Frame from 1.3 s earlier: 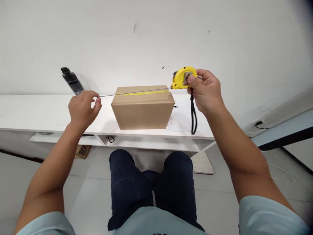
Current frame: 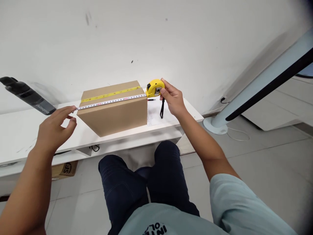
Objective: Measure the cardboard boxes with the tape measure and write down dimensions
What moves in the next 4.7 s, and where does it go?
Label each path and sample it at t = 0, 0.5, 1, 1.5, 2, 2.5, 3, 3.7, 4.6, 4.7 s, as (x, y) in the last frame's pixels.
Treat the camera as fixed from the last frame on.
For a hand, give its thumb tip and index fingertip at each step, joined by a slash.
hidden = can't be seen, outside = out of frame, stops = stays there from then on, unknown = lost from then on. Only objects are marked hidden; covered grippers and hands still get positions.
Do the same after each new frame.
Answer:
yellow tape measure: (155, 87) (154, 88) (146, 121) (167, 96) (153, 90) (149, 98) (171, 100) (165, 103) (165, 106) (166, 126)
cardboard box with yellow tape: (115, 108) (115, 108) (115, 108) (110, 110) (134, 110) (131, 106) stops
left hand: (73, 118)/(76, 107) (69, 115)/(71, 108) (136, 137)/(139, 136) (147, 98)/(137, 95) (117, 121)/(126, 109) (142, 112)/(139, 98) (100, 112)/(102, 110) (114, 117)/(114, 113) (121, 128)/(121, 126) (132, 140)/(134, 140)
right hand: (161, 90)/(159, 79) (160, 89)/(159, 79) (153, 118)/(148, 106) (174, 88)/(170, 99) (154, 80)/(155, 88) (141, 97)/(149, 93) (165, 102)/(170, 95) (159, 108)/(162, 93) (160, 115)/(166, 97) (159, 136)/(168, 116)

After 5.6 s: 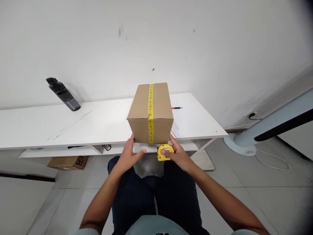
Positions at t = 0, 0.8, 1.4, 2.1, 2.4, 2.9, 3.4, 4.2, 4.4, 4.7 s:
yellow tape measure: (165, 152) (170, 135) (166, 125) (184, 114) (184, 114) (183, 113) (189, 139) (178, 156) (198, 155) (176, 127)
cardboard box with yellow tape: (151, 114) (144, 115) stops
left hand: (143, 147)/(137, 132) (147, 164)/(147, 152) (119, 140)/(122, 136) (116, 129)/(120, 124) (115, 129)/(120, 123) (122, 132)/(123, 123) (131, 151)/(132, 152) (184, 156)/(180, 156) (202, 163)/(204, 155) (182, 131)/(179, 128)
right hand: (161, 151)/(168, 131) (161, 138)/(164, 117) (163, 129)/(166, 112) (180, 118)/(184, 103) (180, 118)/(184, 103) (180, 117)/(184, 103) (183, 147)/(189, 126) (184, 163)/(179, 154) (200, 162)/(198, 155) (211, 148)/(216, 141)

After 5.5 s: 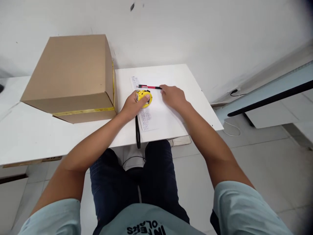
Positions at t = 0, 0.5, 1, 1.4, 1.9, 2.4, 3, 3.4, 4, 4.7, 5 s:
yellow tape measure: (144, 99) (146, 99) (144, 98) (145, 98) (145, 98) (144, 98) (146, 99) (146, 99) (145, 98) (143, 97) (152, 110)
red and black pen: (150, 87) (202, 103) (167, 116) (165, 117) (164, 118) (164, 117) (164, 117) (166, 117) (163, 118) (159, 100) (158, 101)
left hand: (151, 95)/(146, 97) (151, 97)/(145, 100) (149, 96)/(145, 98) (151, 98)/(148, 97) (151, 98)/(149, 97) (151, 98)/(148, 98) (151, 99)/(149, 99) (151, 98)/(147, 99) (151, 98)/(146, 98) (148, 94)/(144, 96) (160, 117)/(160, 105)
right hand: (163, 92)/(162, 87) (186, 84)/(175, 88) (146, 113)/(151, 121) (145, 116)/(152, 123) (146, 115)/(153, 123) (146, 114)/(155, 122) (146, 115)/(155, 122) (149, 114)/(157, 122) (150, 115)/(160, 121) (170, 98)/(168, 90) (168, 98)/(171, 86)

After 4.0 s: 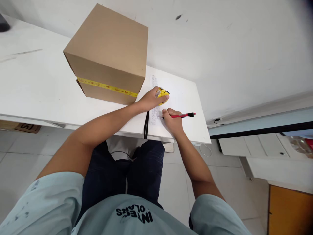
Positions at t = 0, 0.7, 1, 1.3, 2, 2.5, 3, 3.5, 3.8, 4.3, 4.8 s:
yellow tape measure: (163, 95) (162, 93) (168, 107) (167, 173) (156, 178) (157, 175) (149, 166) (156, 175) (155, 181) (203, 165) (200, 124)
cardboard box with yellow tape: (110, 55) (110, 55) (110, 55) (110, 55) (110, 55) (110, 71) (108, 110) (121, 106) stops
red and black pen: (180, 116) (171, 101) (176, 100) stops
left hand: (169, 97)/(163, 96) (168, 92)/(162, 93) (174, 115)/(176, 105) (178, 188)/(177, 160) (163, 99)/(156, 73) (122, 102)/(130, 82) (37, 120)/(43, 96) (137, 184)/(144, 172) (143, 201)/(145, 201) (64, 142)/(69, 157) (26, 88)/(33, 79)
right hand: (163, 111)/(171, 119) (179, 104)/(180, 96) (183, 102)/(186, 93) (178, 186)/(165, 150) (149, 185)/(153, 173) (150, 180)/(155, 170) (143, 169)/(149, 162) (159, 186)/(151, 168) (160, 191)/(145, 165) (206, 193)/(195, 149) (201, 136)/(204, 114)

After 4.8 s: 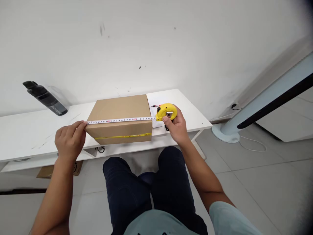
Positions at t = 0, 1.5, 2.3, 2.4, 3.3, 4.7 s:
yellow tape measure: (166, 112) (170, 146) (170, 136) (166, 137) (188, 122) (151, 102)
cardboard box with yellow tape: (120, 119) (120, 119) (120, 119) (120, 119) (109, 121) (123, 122)
left hand: (83, 128)/(85, 123) (158, 160)/(144, 143) (163, 148)/(162, 145) (164, 149)/(160, 144) (120, 138)/(121, 127) (105, 135)/(108, 129)
right hand: (162, 118)/(166, 106) (165, 154)/(166, 135) (170, 138)/(168, 140) (169, 137)/(167, 140) (186, 122)/(186, 123) (152, 105)/(150, 101)

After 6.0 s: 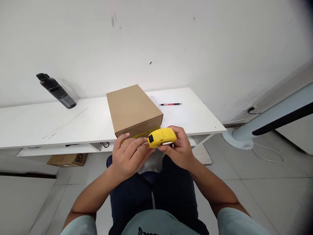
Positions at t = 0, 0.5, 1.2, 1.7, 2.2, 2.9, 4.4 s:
yellow tape measure: (162, 137) (161, 136) (150, 126) (143, 152) (173, 109) (169, 104) (164, 151)
left hand: (148, 149)/(150, 145) (121, 138)/(115, 127) (123, 147)/(120, 140) (129, 163)/(133, 151) (100, 120)/(102, 118) (115, 128)/(116, 116) (169, 161)/(164, 146)
right hand: (159, 145)/(164, 130) (162, 138)/(161, 140) (151, 135)/(146, 121) (140, 166)/(142, 149) (169, 116)/(173, 112) (167, 111)/(168, 104) (165, 156)/(165, 148)

